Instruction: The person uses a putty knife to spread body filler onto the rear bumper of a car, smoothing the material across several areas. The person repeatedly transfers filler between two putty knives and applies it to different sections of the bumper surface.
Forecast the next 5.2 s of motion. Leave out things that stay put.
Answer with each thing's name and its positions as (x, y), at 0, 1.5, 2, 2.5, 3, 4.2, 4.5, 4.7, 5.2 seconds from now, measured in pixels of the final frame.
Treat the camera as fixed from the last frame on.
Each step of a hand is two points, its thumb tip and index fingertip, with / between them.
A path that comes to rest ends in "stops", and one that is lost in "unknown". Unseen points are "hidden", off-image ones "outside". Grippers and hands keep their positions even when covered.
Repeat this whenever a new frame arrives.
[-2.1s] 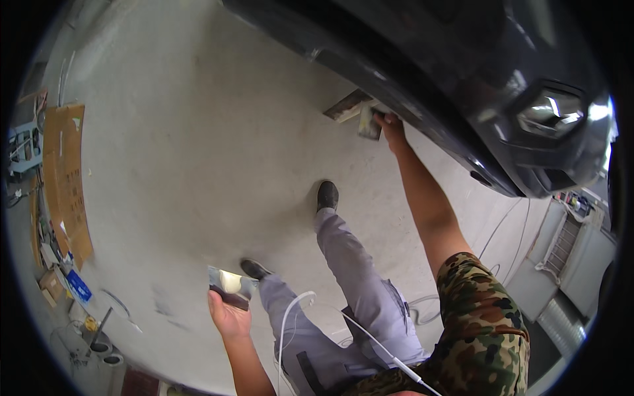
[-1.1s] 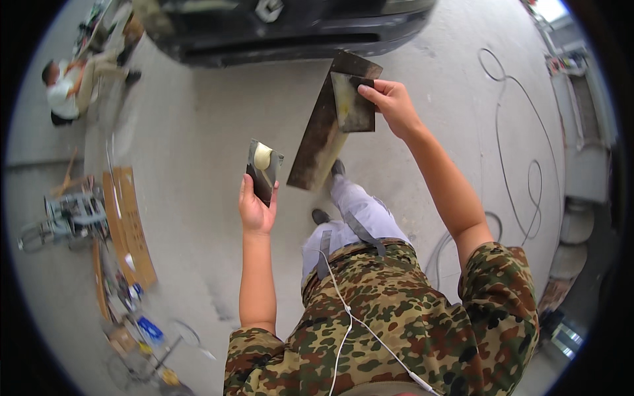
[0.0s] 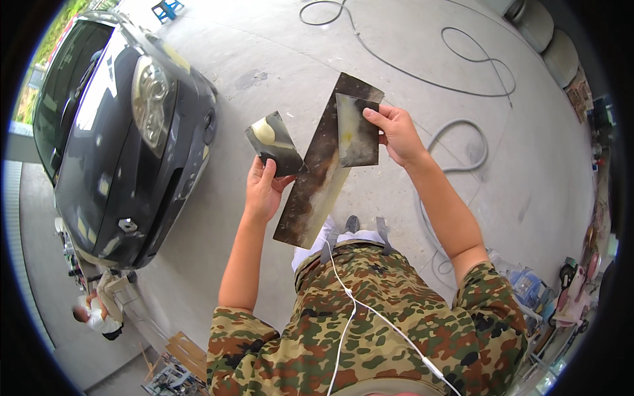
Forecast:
putty knife with blob of filler: (274, 145) (151, 137) (156, 120) (137, 123) (146, 126) (145, 116) (138, 110) (122, 107) (126, 92)
long rusty metal spreader blade: (323, 161) (163, 148) (169, 132) (147, 133) (158, 137) (155, 126) (150, 122) (133, 117) (139, 103)
small yellow-stained putty knife: (358, 131) (189, 123) (187, 120) (163, 136) (171, 157) (163, 172) (158, 182) (160, 176) (167, 78)
left hand: (270, 159)/(278, 149) (152, 149)/(159, 146) (156, 132)/(163, 129) (138, 133)/(144, 128) (147, 136)/(153, 132) (147, 124)/(151, 121) (142, 118)/(147, 115) (126, 115)/(131, 112) (128, 105)/(129, 111)
right hand: (365, 109)/(356, 113) (190, 105)/(192, 108) (186, 108)/(192, 111) (161, 126)/(167, 128) (170, 148)/(174, 149) (162, 171)/(165, 169) (158, 184)/(162, 182) (159, 176)/(164, 174) (163, 63)/(171, 69)

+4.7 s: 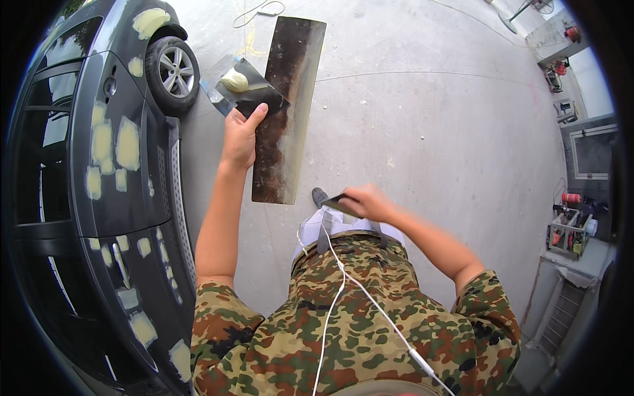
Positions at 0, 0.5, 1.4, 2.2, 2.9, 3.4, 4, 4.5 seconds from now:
putty knife with blob of filler: (249, 88) (376, 71) (406, 117) (410, 100) (275, 101) (270, 112) (347, 71) (349, 66)
long rusty metal spreader blade: (286, 110) (415, 105) (432, 143) (434, 123) (304, 117) (295, 128) (378, 91) (410, 110)
small yellow-stained putty knife: (342, 205) (486, 101) (466, 183) (479, 121) (334, 165) (314, 192) (391, 199) (482, 97)
left hand: (266, 105)/(272, 100) (393, 101)/(380, 111) (417, 141)/(415, 133) (421, 120)/(420, 115) (286, 113)/(290, 107) (280, 124)/(282, 118) (355, 90)/(358, 82) (374, 103)/(375, 90)
right hand: (343, 204)/(347, 201) (487, 80)/(482, 88) (468, 174)/(468, 172) (482, 106)/(479, 113) (336, 161)/(338, 157) (319, 193)/(318, 189) (398, 200)/(399, 197) (484, 72)/(481, 82)

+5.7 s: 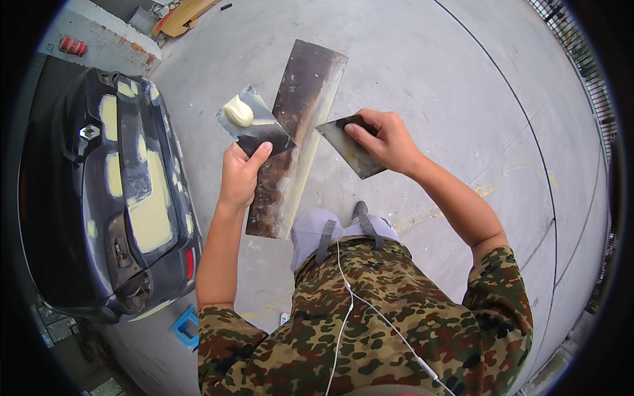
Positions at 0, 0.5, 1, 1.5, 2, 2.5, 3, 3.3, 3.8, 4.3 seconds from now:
putty knife with blob of filler: (255, 123) (185, 123) (158, 110) (156, 71) (157, 77) (152, 87) (152, 89) (149, 86) (153, 95) (150, 94)
long rusty metal spreader blade: (294, 140) (231, 138) (184, 119) (187, 67) (188, 65) (183, 74) (184, 75) (180, 71) (183, 80) (179, 79)
small yellow-stained putty knife: (353, 145) (272, 216) (212, 204) (231, 79) (224, 20) (246, 108) (212, 34) (228, 60) (240, 100) (247, 106)
left hand: (269, 146)/(272, 135) (201, 149)/(207, 136) (168, 124)/(172, 115) (171, 73)/(169, 68) (172, 76)/(170, 75) (166, 87)/(164, 86) (169, 87)/(165, 87) (166, 86)/(163, 86) (166, 95)/(164, 94) (164, 92)/(159, 93)
right hand: (348, 125)/(363, 132) (279, 215)/(286, 212) (225, 207)/(227, 202) (229, 72)/(236, 71) (214, 15)/(223, 17) (253, 101)/(253, 99) (203, 32)/(217, 32) (228, 57)/(237, 55) (241, 92)/(243, 92) (249, 102)/(249, 103)

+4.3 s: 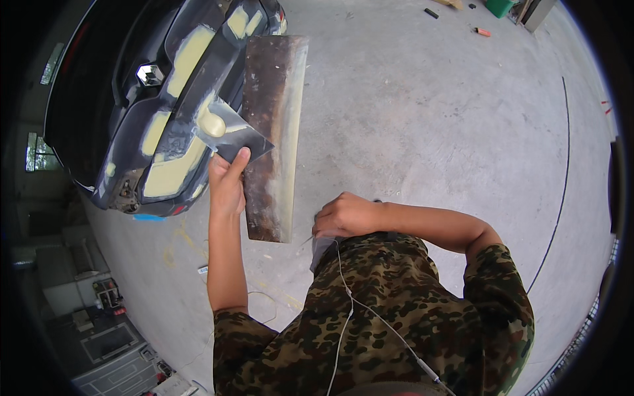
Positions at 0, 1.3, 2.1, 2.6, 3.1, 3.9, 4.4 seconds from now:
putty knife with blob of filler: (232, 133) (229, 139) (230, 144) (228, 130) (219, 140) (221, 142) (217, 132)
long rusty metal spreader blade: (273, 139) (273, 147) (271, 150) (268, 137) (259, 146) (261, 145) (257, 136)
small yellow-stained putty knife: (313, 237) (314, 237) (330, 119) (306, 230) (308, 237) (314, 199) (312, 253)
left hand: (247, 150)/(244, 135) (247, 155)/(243, 141) (247, 161)/(246, 150) (244, 149)/(244, 138) (234, 155)/(233, 142) (236, 158)/(236, 146) (232, 145)/(232, 134)
right hand: (317, 239)/(318, 231) (317, 234)/(322, 226) (327, 110)/(338, 115) (312, 231)/(312, 225) (315, 238)/(315, 234) (320, 198)/(321, 195) (314, 250)/(319, 245)

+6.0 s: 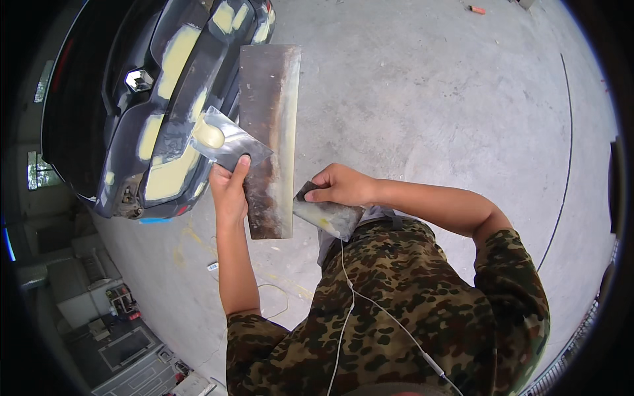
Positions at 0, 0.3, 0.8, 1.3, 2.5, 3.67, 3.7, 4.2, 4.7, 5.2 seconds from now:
putty knife with blob of filler: (228, 141) (223, 144) (221, 142) (205, 136) (207, 145) (226, 143) (226, 144) (216, 142) (206, 142) (214, 162)
long rusty metal spreader blade: (269, 142) (262, 142) (263, 142) (245, 135) (250, 145) (271, 147) (270, 147) (257, 146) (245, 142) (251, 159)
small yellow-stained putty knife: (328, 212) (333, 172) (325, 151) (310, 224) (310, 189) (331, 131) (329, 136) (309, 186) (308, 214) (331, 172)
left hand: (248, 158)/(243, 146) (240, 159)/(236, 148) (238, 158)/(233, 146) (222, 148)/(219, 139) (225, 158)/(221, 146) (244, 164)/(241, 148) (243, 163)/(240, 148) (232, 156)/(229, 145) (223, 155)/(221, 144) (231, 174)/(230, 164)
right hand: (309, 200)/(312, 203) (320, 154)/(324, 166) (300, 131)/(300, 142) (294, 214)/(301, 216) (289, 178)/(292, 185) (309, 109)/(307, 118) (308, 116)/(305, 125) (289, 176)/(293, 184) (297, 208)/(306, 212) (328, 153)/(327, 162)

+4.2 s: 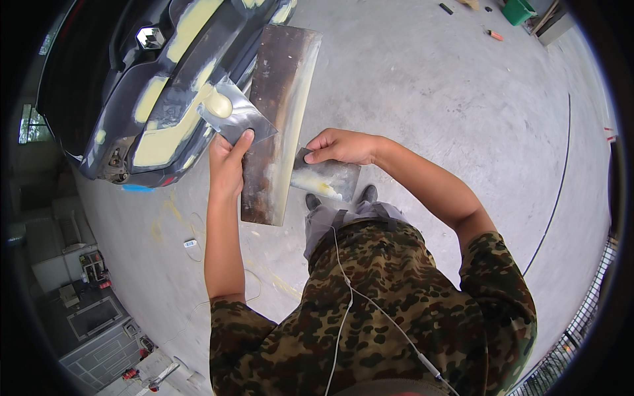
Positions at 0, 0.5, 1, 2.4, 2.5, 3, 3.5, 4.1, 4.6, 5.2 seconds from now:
putty knife with blob of filler: (236, 112) (223, 111) (225, 134) (168, 219) (174, 215) (221, 192) (222, 197) (220, 198) (214, 203) (215, 202)
long rusty metal spreader blade: (277, 125) (262, 119) (263, 138) (175, 176) (182, 171) (220, 171) (218, 164) (212, 161) (207, 171) (207, 171)
small yellow-stained putty knife: (325, 175) (314, 204) (347, 165) (187, 160) (192, 158) (217, 159) (208, 155) (209, 149) (224, 175) (213, 191)
left hand: (251, 130)/(248, 118) (239, 128)/(237, 116) (242, 149)/(241, 139) (170, 221)/(170, 218) (176, 215)/(175, 214) (224, 193)/(223, 192) (225, 198)/(224, 197) (222, 200)/(223, 198) stops
right hand: (307, 161)/(309, 170) (304, 196)/(312, 201) (347, 145)/(344, 154) (187, 156)/(189, 154) (191, 155)/(193, 153) (214, 157)/(217, 157) (204, 154)/(204, 152) (204, 148)/(204, 143) (221, 171)/(221, 169) (215, 190)/(214, 191)

